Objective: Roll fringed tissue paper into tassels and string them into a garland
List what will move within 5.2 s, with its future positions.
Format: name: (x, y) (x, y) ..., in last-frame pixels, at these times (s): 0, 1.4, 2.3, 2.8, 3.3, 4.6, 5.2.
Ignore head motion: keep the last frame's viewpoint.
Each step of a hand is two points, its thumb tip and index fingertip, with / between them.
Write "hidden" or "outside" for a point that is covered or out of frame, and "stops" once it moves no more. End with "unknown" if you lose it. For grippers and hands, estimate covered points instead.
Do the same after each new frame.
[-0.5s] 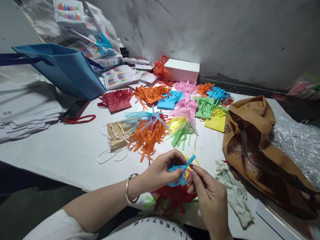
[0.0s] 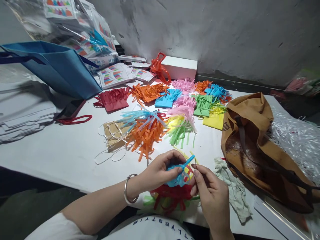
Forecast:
multicolored tassel garland: (171, 197) (170, 198) (170, 198) (171, 199) (171, 186) (167, 197) (165, 200)
blue tissue tassel: (179, 174) (170, 179) (171, 180) (174, 183) (158, 172) (165, 187) (170, 184)
orange tissue tassel: (143, 139) (143, 139) (143, 139) (143, 139) (143, 139) (164, 173) (169, 174)
needle with white string: (195, 164) (190, 170) (190, 171) (186, 172) (208, 182) (188, 167) (184, 168)
left hand: (184, 170)/(185, 164) (186, 165)/(186, 170) (185, 166)/(186, 171) (182, 173)/(190, 173) (183, 188)/(188, 190) (177, 160)/(178, 158) (178, 166)/(179, 166)
right hand: (194, 173)/(190, 168) (190, 173)/(189, 179) (189, 176)/(187, 182) (188, 174)/(186, 167) (243, 164)/(241, 168) (189, 175)/(182, 174) (184, 174)/(180, 183)

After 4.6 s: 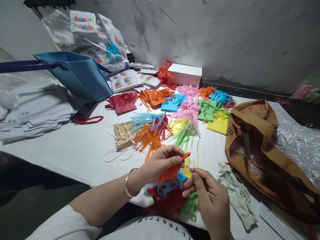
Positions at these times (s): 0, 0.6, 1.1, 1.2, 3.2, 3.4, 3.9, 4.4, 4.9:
multicolored tassel garland: (174, 193) (172, 197) (172, 197) (173, 197) (190, 184) (189, 177) (190, 169) (192, 173) (191, 178)
blue tissue tassel: (173, 184) (177, 182) (175, 184) (176, 184) (188, 185) (181, 185) (180, 183) (181, 183) (180, 187)
orange tissue tassel: (171, 171) (176, 173) (179, 173) (179, 172) (188, 204) (179, 203) (175, 191) (175, 194) (177, 204)
pink tissue tassel: (187, 117) (187, 117) (187, 117) (187, 117) (187, 117) (187, 117) (187, 113) (179, 131) (164, 132)
needle with white string: (194, 167) (190, 168) (188, 170) (189, 168) hidden hidden hidden hidden hidden
left hand: (185, 159)/(184, 158) (184, 166)/(185, 166) (184, 173)/(186, 177) (184, 173)/(188, 175) (197, 153)/(199, 151) (163, 118)/(163, 114) (180, 114)/(180, 109) (177, 131)/(182, 128) (182, 127)/(182, 129)
right hand: (195, 174)/(188, 173) (190, 173)/(186, 183) (188, 172)/(184, 169) (190, 170)/(186, 170) (212, 166)/(208, 161) (191, 166)/(187, 163) (194, 168)/(188, 164) (191, 174)/(183, 169) (190, 178)/(180, 171)

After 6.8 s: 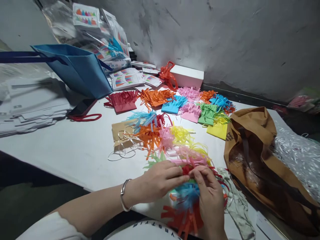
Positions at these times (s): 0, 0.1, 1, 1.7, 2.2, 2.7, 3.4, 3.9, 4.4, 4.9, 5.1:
multicolored tassel garland: (189, 190) (189, 189) (185, 188) (188, 192) (184, 192) (183, 190) (180, 189) (183, 190) (182, 190) (183, 189) (180, 187)
blue tissue tassel: (186, 195) (190, 192) (181, 190) hidden hidden hidden hidden hidden hidden hidden hidden
orange tissue tassel: (184, 219) (185, 216) (190, 220) (195, 228) (191, 226) (192, 222) hidden hidden hidden hidden hidden
green tissue tassel: (161, 167) (160, 169) (163, 202) (167, 210) (164, 210) (164, 209) (160, 215) (158, 216) (160, 216) hidden hidden
yellow tissue tassel: (182, 136) (182, 136) (183, 139) hidden hidden (168, 189) (148, 200) hidden (162, 206) (163, 200) (158, 202)
pink tissue tassel: (166, 139) (166, 139) (166, 139) (166, 139) (166, 139) (166, 139) (172, 150) (176, 179) (179, 178) (169, 171) (161, 170)
needle with white string: (193, 170) (203, 182) hidden (200, 178) (194, 174) (190, 176) (189, 175) (188, 175) (189, 177) (188, 172) hidden
left hand: (181, 184)/(191, 182) (180, 199)/(189, 195) (183, 126)/(181, 123) (190, 169)/(189, 167) (188, 172)/(187, 170) (185, 182)/(189, 184) (182, 139)/(181, 141) (185, 177)/(184, 175) (183, 175)/(184, 175) (181, 180)/(187, 182) (183, 197)/(184, 197)
right hand: (197, 171)/(195, 174) (210, 170)/(207, 172) (192, 182)/(186, 181) (199, 188)/(195, 185) (195, 180)/(190, 186) (190, 176)/(188, 172) (195, 184)/(193, 179) (190, 183)/(184, 184) (190, 184)/(186, 192) (188, 175)/(186, 175) (214, 171)/(210, 173)

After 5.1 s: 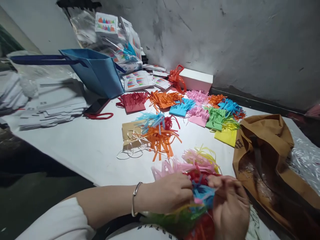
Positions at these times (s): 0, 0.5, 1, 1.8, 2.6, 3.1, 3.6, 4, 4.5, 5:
multicolored tassel garland: (187, 193) (184, 190) (185, 195) (189, 197) (188, 197) (189, 195) (185, 192) (185, 194) (189, 201) (188, 200)
yellow tissue tassel: (172, 207) (165, 208) (164, 208) (169, 211) (170, 212) (169, 216) (166, 217) (167, 218) hidden hidden
pink tissue tassel: (170, 173) (177, 184) (183, 199) (185, 201) (187, 196) hidden hidden hidden hidden hidden
red tissue tassel: (168, 123) (168, 125) (182, 180) (186, 182) (184, 187) (172, 175) (165, 186) (165, 188) (159, 205) (157, 207)
blue tissue tassel: (152, 121) (152, 121) (152, 121) (152, 121) (152, 121) (152, 121) (160, 121) (172, 137) (187, 197) (185, 195)
needle with white string: hidden hidden hidden hidden (196, 183) (212, 191) (208, 189) (205, 188) (201, 187) (199, 186)
left hand: (190, 204)/(191, 205) (182, 114)/(181, 111) (189, 175)/(193, 178) (191, 188)/(193, 186) (192, 181)/(196, 180) (190, 202)/(194, 199) (182, 120)/(181, 115) (185, 140)/(183, 135) (198, 183)/(192, 176) (195, 179)/(193, 175)
right hand: (225, 180)/(220, 182) (206, 189)/(203, 187) (202, 188)/(199, 187) (199, 192)/(195, 191) (195, 189)/(193, 190) (221, 178)/(215, 179) (201, 192)/(197, 186) (206, 192)/(201, 182) (201, 195)/(195, 187) (201, 195)/(194, 188)

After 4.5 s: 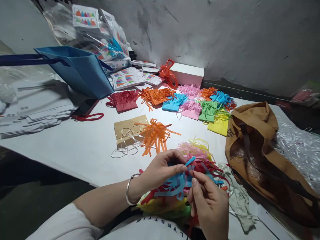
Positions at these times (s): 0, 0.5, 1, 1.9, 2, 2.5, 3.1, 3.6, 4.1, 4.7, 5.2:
red tissue tassel: (153, 193) (151, 195) (151, 195) (156, 169) (148, 186) (151, 182) hidden hidden hidden hidden hidden
blue tissue tassel: (175, 181) (173, 179) (173, 179) (172, 186) (174, 193) (173, 188) (172, 208) (172, 207) (173, 206) (174, 207) (173, 208)
orange tissue tassel: (157, 135) (157, 135) (157, 135) (157, 135) (157, 135) (156, 136) (172, 180) (172, 181) (173, 181) (176, 184) (175, 184)
needle with white string: (193, 173) (191, 173) (191, 173) (213, 163) (215, 161) (205, 165) (193, 169) (194, 169) (194, 170) hidden hidden
left hand: (188, 169)/(183, 164) (185, 166)/(184, 163) (185, 167)/(184, 165) (186, 191)/(187, 193) (185, 174)/(186, 177) (171, 129)/(170, 125) (185, 161)/(185, 158) (185, 162)/(184, 159) (186, 163)/(184, 160) (185, 173)/(189, 175) (183, 168)/(187, 171)
right hand: (192, 180)/(187, 174) (192, 180)/(186, 175) (191, 181)/(187, 176) (205, 168)/(200, 169) (212, 167)/(209, 168) (199, 172)/(195, 169) (195, 176)/(191, 171) (195, 176)/(191, 172) (196, 176)/(191, 172) (193, 173)/(190, 164) (196, 173)/(192, 174)

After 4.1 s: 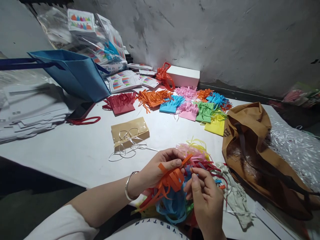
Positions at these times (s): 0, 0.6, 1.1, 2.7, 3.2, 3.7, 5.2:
multicolored tassel garland: (179, 185) (179, 185) (179, 185) (165, 138) (163, 135) (163, 135) (163, 159)
needle with white string: (192, 169) hidden hidden hidden (218, 184) (141, 146) (185, 200)
left hand: (184, 163)/(182, 160) (183, 173)/(187, 175) (181, 169)/(185, 170) (181, 144)/(192, 138) (171, 169)/(180, 168) (117, 146)/(121, 150) outside/(181, 235)
right hand: (194, 176)/(190, 172) (191, 173)/(188, 164) (194, 173)/(191, 173) unknown

